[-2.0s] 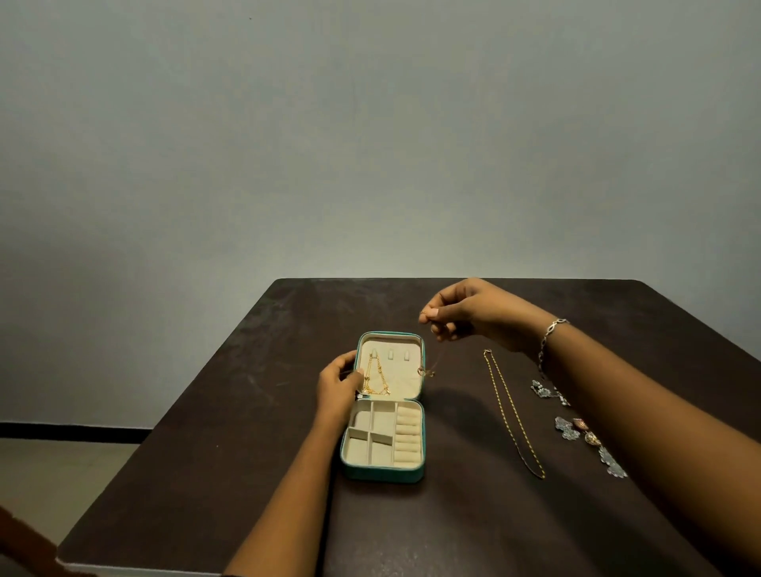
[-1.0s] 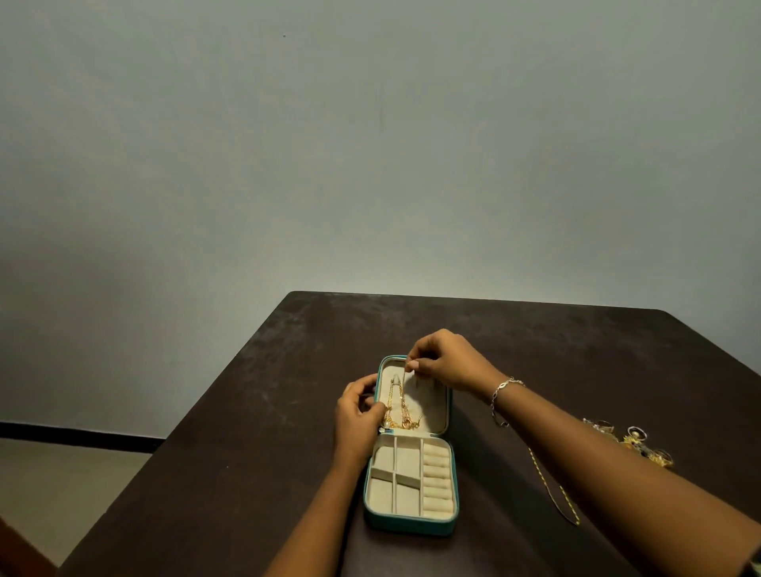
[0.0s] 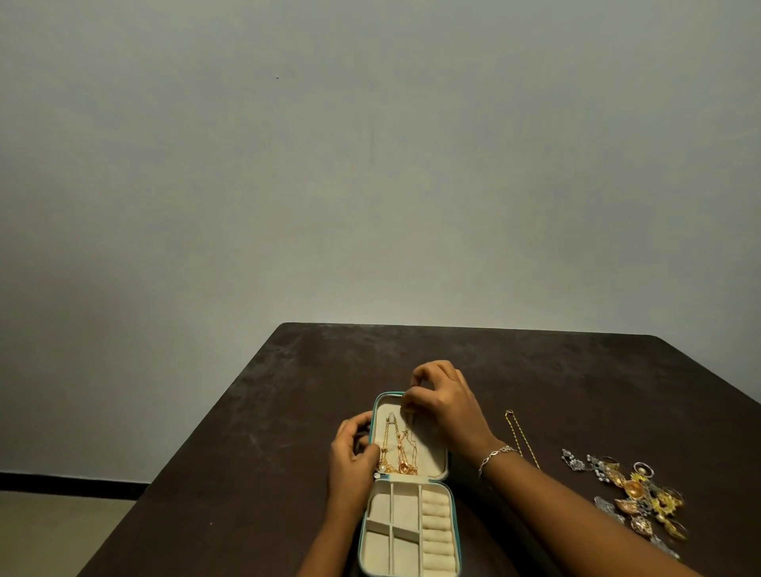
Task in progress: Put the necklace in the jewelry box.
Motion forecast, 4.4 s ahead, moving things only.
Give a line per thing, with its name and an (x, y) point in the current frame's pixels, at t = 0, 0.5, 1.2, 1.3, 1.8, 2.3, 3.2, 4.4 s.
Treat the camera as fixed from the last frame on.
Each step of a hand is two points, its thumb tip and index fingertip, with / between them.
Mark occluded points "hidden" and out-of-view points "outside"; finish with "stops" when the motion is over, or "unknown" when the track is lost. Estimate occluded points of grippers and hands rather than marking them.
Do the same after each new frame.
teal jewelry box: (410, 487) (410, 488) (413, 487) (416, 489) (423, 495) (439, 499) stops
long gold chain necklace: (524, 445) (524, 445) (524, 445) (524, 445) (524, 445) (557, 499) (545, 494) (570, 511)
left hand: (375, 445)/(381, 416) (372, 446)/(380, 415) (378, 434)/(378, 404) (379, 436)/(378, 408) (383, 446)/(385, 430) (407, 403)/(398, 385) (505, 417)/(506, 413) (504, 411)/(521, 412)
right hand: (407, 429)/(406, 405) (415, 417)/(407, 402) (460, 449)/(462, 416) (476, 466)/(472, 431) (586, 562)/(562, 536) (573, 559)/(573, 548) (582, 569)/outside outside

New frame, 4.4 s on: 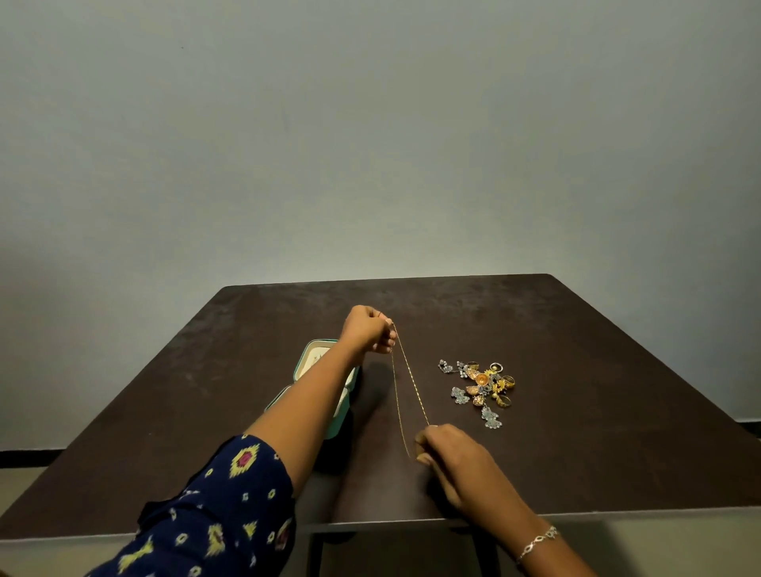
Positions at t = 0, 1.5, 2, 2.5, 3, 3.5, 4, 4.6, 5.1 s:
teal jewelry box: (319, 383) (319, 383) (319, 383) (319, 383) (319, 383) (325, 398) (327, 404) stops
long gold chain necklace: (407, 388) (431, 414) (436, 406) (431, 401) (441, 364) (410, 353) (358, 349) (346, 367) (355, 377)
left hand: (381, 331)/(389, 329) (433, 383)/(434, 374) (441, 377)/(446, 372) (397, 395)/(403, 386) (326, 352)/(329, 346) (305, 368)/(298, 374) (297, 368)/(302, 363) (298, 366)/(306, 362) (298, 368)/(306, 368)
right hand: (415, 451)/(417, 457) (447, 422)/(433, 375) (440, 434)/(436, 430) (486, 410)/(464, 402) (432, 344)/(424, 352) (392, 319)/(387, 323) (341, 312)/(338, 315) (323, 332)/(320, 338) (340, 349)/(337, 344)

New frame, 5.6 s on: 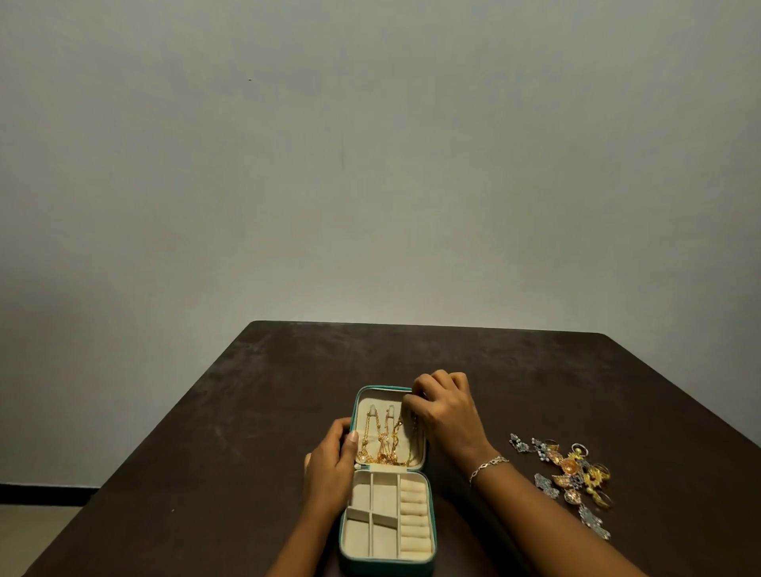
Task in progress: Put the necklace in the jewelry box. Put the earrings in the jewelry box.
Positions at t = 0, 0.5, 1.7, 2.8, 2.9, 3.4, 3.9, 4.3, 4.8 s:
teal jewelry box: (388, 478) (388, 478) (399, 479) (435, 482) (441, 484) (465, 494) (453, 489) stops
long gold chain necklace: (408, 440) (408, 438) (454, 457) stops
gold ring: (602, 498) (602, 498) (602, 498) hidden hidden (602, 498) (616, 505) (623, 543) (625, 548)
left hand: (355, 429)/(366, 428) (357, 426)/(367, 424) (354, 452)/(377, 453) (403, 477)/(391, 450) (412, 473)/(390, 447) (559, 533)/(552, 483) (583, 559)/(592, 527) (601, 532)/(608, 528) (604, 538)/(600, 536)
right hand: (403, 429)/(405, 407) (410, 399)/(409, 388) (428, 510)/(414, 457) (575, 527)/(557, 482) (618, 517)/(600, 484) (596, 500)/(592, 495) (613, 507)/(609, 508) (619, 543)/(614, 542) (618, 549)/(609, 540)

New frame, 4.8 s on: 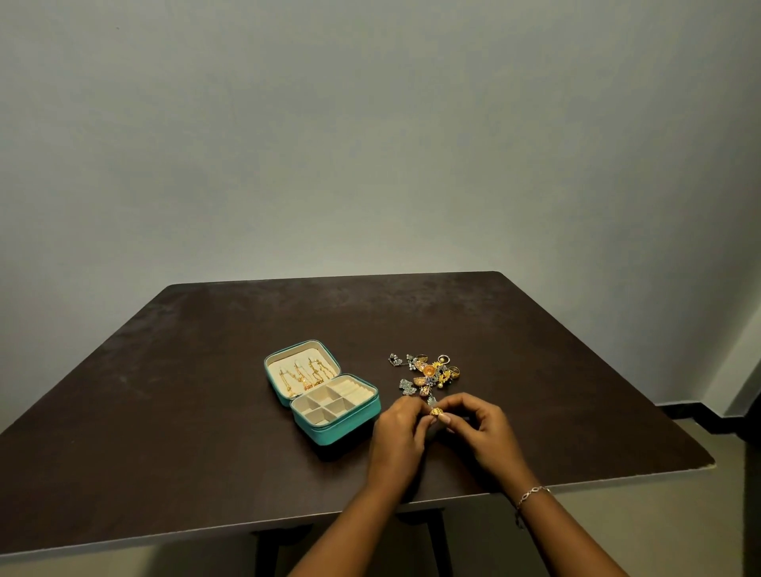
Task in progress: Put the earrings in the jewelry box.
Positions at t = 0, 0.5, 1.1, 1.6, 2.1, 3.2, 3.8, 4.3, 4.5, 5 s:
gold ring: (436, 412) (440, 414) (353, 382) (341, 393) stops
gold ring: (453, 372) (453, 372) (453, 372) (453, 372) (453, 372) (454, 377) (451, 373) (353, 408) (341, 417) (339, 423)
left hand: (430, 411)/(430, 410) (368, 435)/(372, 406) (347, 433)/(342, 436) (344, 434)/(340, 398) (343, 431)/(344, 415) (343, 437)/(344, 425) (347, 434)/(347, 421) (339, 421)/(342, 404) (337, 419)/(337, 411) (336, 426)/(334, 426)
right hand: (440, 416)/(432, 411) (444, 418)/(436, 415) (356, 385)/(353, 379) (345, 393)/(342, 386) (365, 389)/(341, 386) (452, 377)/(447, 359) (454, 378)/(450, 358) (359, 410)/(348, 409) (347, 416)/(337, 416) (348, 425)/(336, 420)

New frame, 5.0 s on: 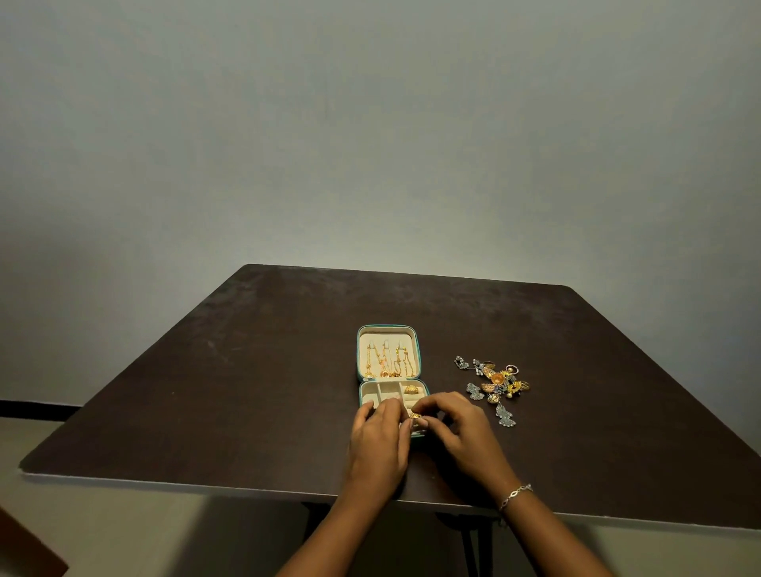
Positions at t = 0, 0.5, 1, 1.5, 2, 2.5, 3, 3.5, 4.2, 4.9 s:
gold ring: (413, 415) (416, 391) (415, 396) stops
gold ring: (520, 385) (520, 385) (520, 385) (520, 385) (520, 385) (518, 385) (530, 392) (427, 417) (417, 422) (419, 401)
left hand: (409, 417)/(406, 417) (412, 417)/(412, 408) (410, 418)/(411, 407) (410, 414)/(411, 401) (406, 414)/(409, 401) (406, 427)/(411, 417) (407, 424)/(411, 414) (419, 421)/(420, 406) (410, 419)/(412, 421) (411, 420)/(409, 399)
right hand: (420, 418)/(410, 412) (421, 386)/(414, 380) (414, 393)/(408, 385) (436, 399)/(418, 394) (469, 410)/(463, 405) (526, 389)/(521, 381) (530, 397)/(526, 395) (431, 419)/(424, 418) (426, 422)/(415, 415) (425, 398)/(420, 395)

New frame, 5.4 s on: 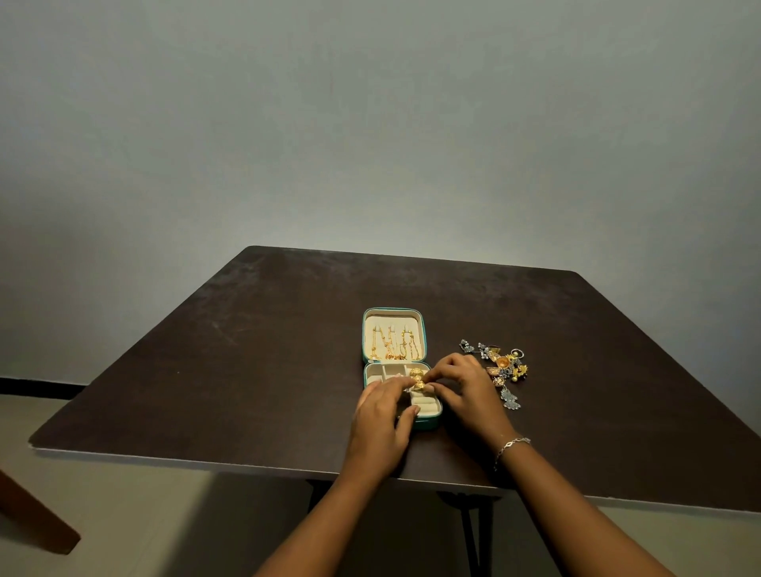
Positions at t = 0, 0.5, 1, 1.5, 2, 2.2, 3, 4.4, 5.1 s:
gold ring: (493, 351) (493, 351) (493, 351) (502, 349) (498, 346) (486, 350) (419, 398) (418, 388) (422, 391)
right hand: (425, 383)/(420, 380) (446, 391)/(423, 385) (502, 376)/(494, 368) (514, 349)/(498, 340) (504, 343)/(499, 344) (492, 348)/(485, 347) (423, 395)/(413, 390) (440, 399)/(424, 388) (510, 378)/(503, 375)

